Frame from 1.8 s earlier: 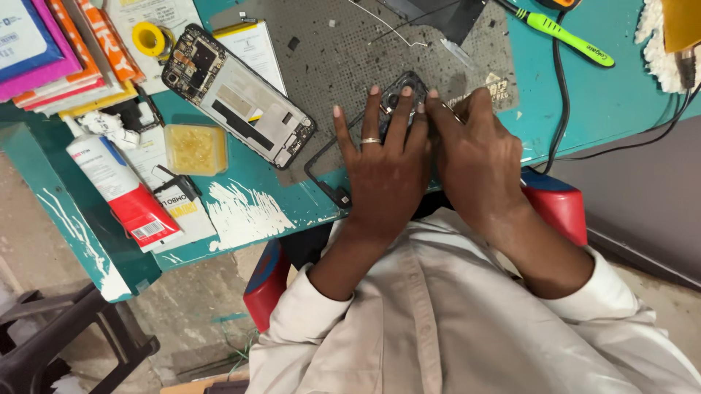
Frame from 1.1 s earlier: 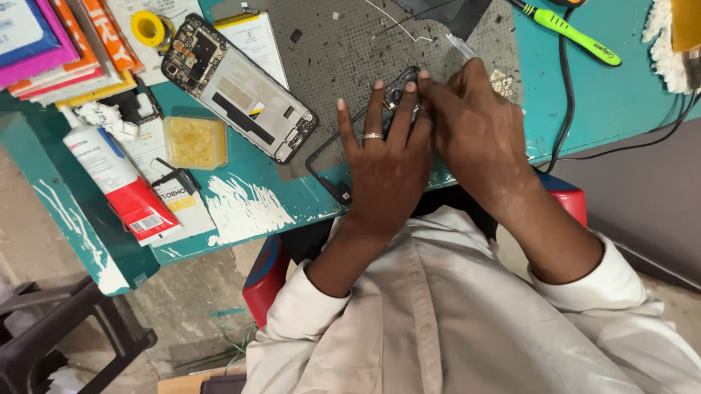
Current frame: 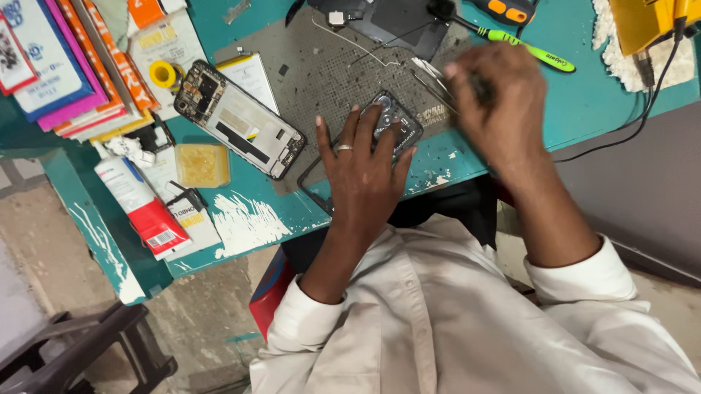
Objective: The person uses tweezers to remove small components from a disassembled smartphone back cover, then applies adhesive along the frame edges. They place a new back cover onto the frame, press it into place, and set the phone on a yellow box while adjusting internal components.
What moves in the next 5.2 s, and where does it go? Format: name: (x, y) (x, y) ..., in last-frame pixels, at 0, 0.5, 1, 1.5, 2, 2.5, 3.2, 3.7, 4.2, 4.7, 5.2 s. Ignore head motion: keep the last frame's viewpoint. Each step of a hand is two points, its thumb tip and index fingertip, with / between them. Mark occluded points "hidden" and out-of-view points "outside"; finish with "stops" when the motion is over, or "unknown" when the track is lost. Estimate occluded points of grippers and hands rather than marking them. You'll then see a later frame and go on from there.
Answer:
green toothbrush: (509, 41) (452, 104) (455, 161) (441, 157) (431, 141) (427, 136) (416, 125) (400, 113) (400, 109) (431, 144) (413, 128)
black phone back frame with camera lenses: (367, 148) (367, 153) (354, 154) (349, 152) stops
left hand: (413, 148)/(395, 124) (412, 155)/(395, 128) (403, 151)/(384, 126) stops
right hand: (455, 72)/(461, 69) (462, 117)/(445, 87) (456, 184)/(427, 140) (446, 187)/(416, 141) (439, 165)/(411, 130) (438, 162)/(410, 122) (426, 151)/(398, 113) (413, 138)/(387, 102) (425, 131)/(399, 95) (443, 162)/(415, 128) (420, 147)/(397, 113)

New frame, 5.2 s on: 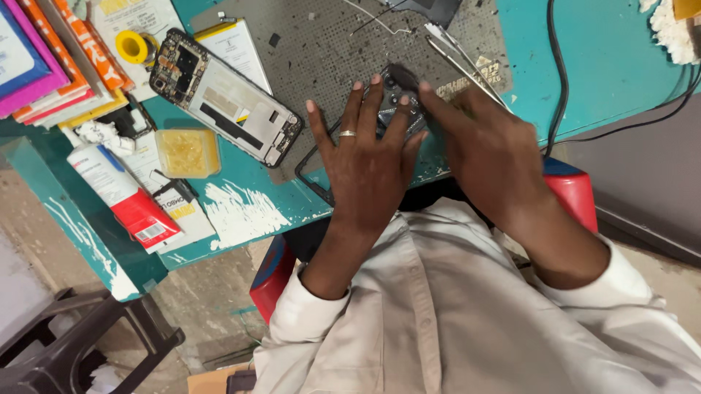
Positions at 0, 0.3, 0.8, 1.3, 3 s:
metal tweezers: (471, 74) (471, 74) (471, 74) (442, 66) (497, 111)
green toothbrush: (440, 104) (470, 130) (510, 60) (539, 64) (539, 64)
left hand: (422, 134)/(404, 101) (423, 134)/(402, 101) (422, 134)/(404, 103) (422, 133)/(403, 101) outside
right hand: (448, 127)/(423, 88) (470, 152)/(444, 110) (501, 55)/(505, 34) (463, 84)/(459, 70) (479, 131)/(469, 111)

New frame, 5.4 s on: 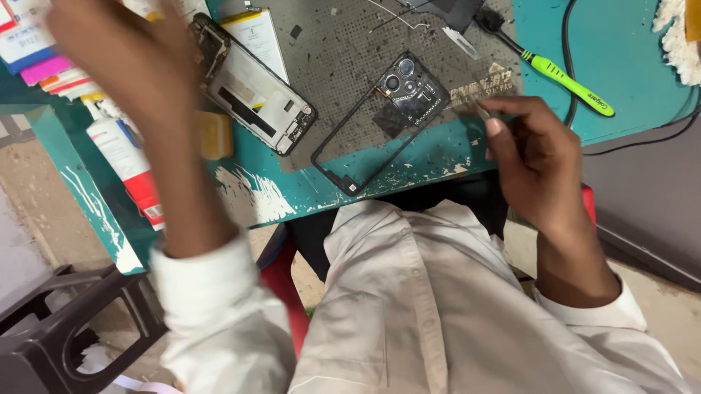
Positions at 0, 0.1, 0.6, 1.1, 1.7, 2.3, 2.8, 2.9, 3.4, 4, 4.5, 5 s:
metal tweezers: (482, 112) (470, 100) (450, 134) (450, 135) (455, 80) (448, 79) (440, 71) (448, 79) (442, 65) (437, 53) (458, 48) (466, 84)
left hand: outside (294, 36)/(279, 29) (409, 53)/(401, 43) (393, 16)/(389, 17) (423, 146)/(425, 136) (430, 145)/(429, 136) (426, 144)/(428, 133) (426, 146)/(427, 133) (427, 146)/(428, 135) (425, 149)/(429, 134) (432, 133)/(424, 126) (417, 38)/(410, 27)
right hand: (487, 123)/(486, 102) (475, 116)/(476, 91) (432, 141)/(433, 115) (433, 146)/(435, 120) (452, 109)/(444, 82) (443, 111)/(427, 69) (436, 103)/(423, 64) (445, 109)/(430, 70) (441, 100)/(427, 65) (438, 88)/(426, 63) (449, 82)/(448, 57) (435, 108)/(456, 62)

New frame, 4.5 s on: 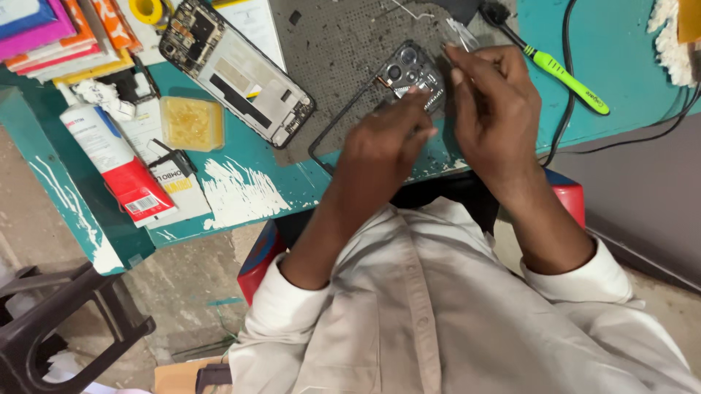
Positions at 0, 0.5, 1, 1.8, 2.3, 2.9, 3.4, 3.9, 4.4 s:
metal tweezers: (461, 44) (467, 81) (467, 86) (490, 85) (544, 87) (537, 95) (562, 44) (556, 10) (556, 10)
black phone back frame with camera lenses: (376, 109) (385, 117) (384, 120) (399, 110) stops
left hand: (434, 129)/(425, 122) (419, 33)/(412, 22) (414, 45)/(418, 40) (392, 18)/(380, 12) unknown
right hand: (450, 78)/(450, 52) (435, 104)/(458, 59) (434, 105)/(455, 63) (472, 88)/(483, 56) (523, 98)/(540, 60) (515, 105)/(531, 69) (564, 71)/(559, 53) (566, 101)/(589, 97) (513, 255)/(534, 244)

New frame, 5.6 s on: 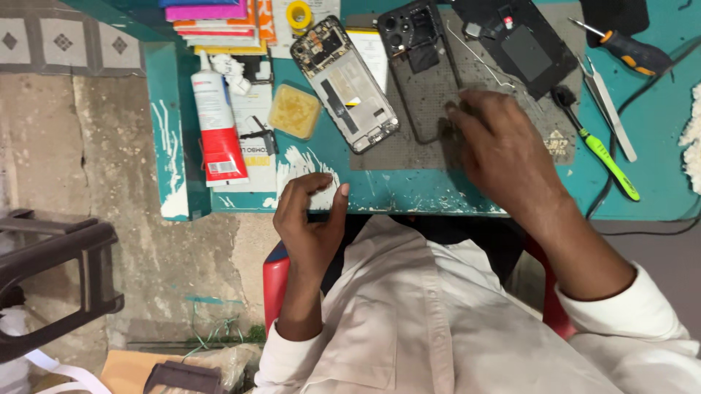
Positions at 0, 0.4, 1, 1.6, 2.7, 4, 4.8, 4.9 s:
black phone back frame with camera lenses: (423, 70) (422, 59) (422, 59) (471, 66) (446, 31) stops
opened smartphone body with silver plate: (344, 84) (339, 82) (390, 50) (372, 159) (446, 154) stops
red and white glue tube: (219, 128) (219, 128) (219, 128) (219, 128) (219, 128) (208, 127) (437, 214) (434, 215)
small white glue cap: (205, 61) (205, 61) (205, 61) (205, 61) hidden (203, 66) (381, 166) (375, 169)
left hand: (343, 185)/(327, 180) (324, 182)/(307, 178) (351, 186)/(332, 174) (376, 184)/(350, 147) (334, 83)/(304, 51) (224, 148)/(141, 106) (374, 178)/(391, 140) (373, 183)/(383, 154)
right hand: (453, 145)/(444, 117) (349, 152)/(360, 110) (427, 90)/(443, 42) (441, 155)/(458, 122) (531, 172)/(539, 168) (580, 206)/(579, 191) (470, 238)/(446, 208) (470, 244)/(446, 214)

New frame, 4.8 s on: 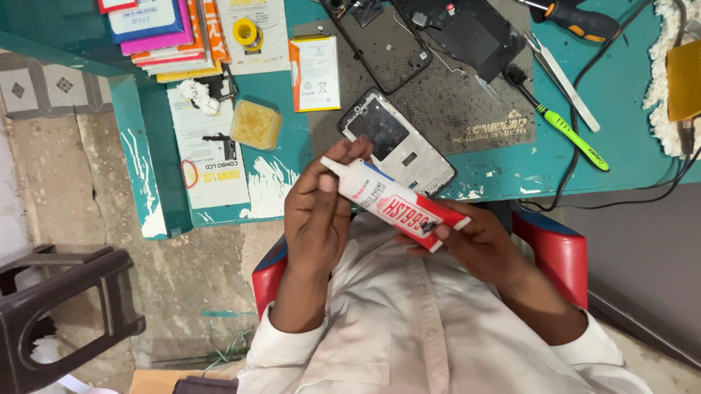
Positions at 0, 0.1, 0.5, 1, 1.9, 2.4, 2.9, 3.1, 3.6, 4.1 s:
red and white glue tube: (400, 206) (398, 207) (399, 203) (423, 186) (492, 147) (497, 154) (478, 161) (476, 162) (474, 168) (446, 185)
small white glue cap: (332, 165) (330, 169) (317, 173) (177, 142) hidden hidden hidden hidden hidden hidden
pale green cloth rag: hidden hidden hidden hidden hidden hidden (403, 86) (420, 80) (444, 75) (403, 93)
left hand: (328, 177)/(342, 139) (331, 182)/(339, 153) (327, 177)/(320, 163) (192, 140)/(174, 143) unknown
right hand: (440, 226)/(417, 199) (441, 232)/(418, 205) (440, 232)/(427, 195) (452, 213)/(435, 184) (516, 189)/(502, 155) (527, 194)/(516, 156) (515, 200)/(500, 165) (512, 201)/(497, 168) (508, 201)/(491, 171) (491, 208)/(472, 179)

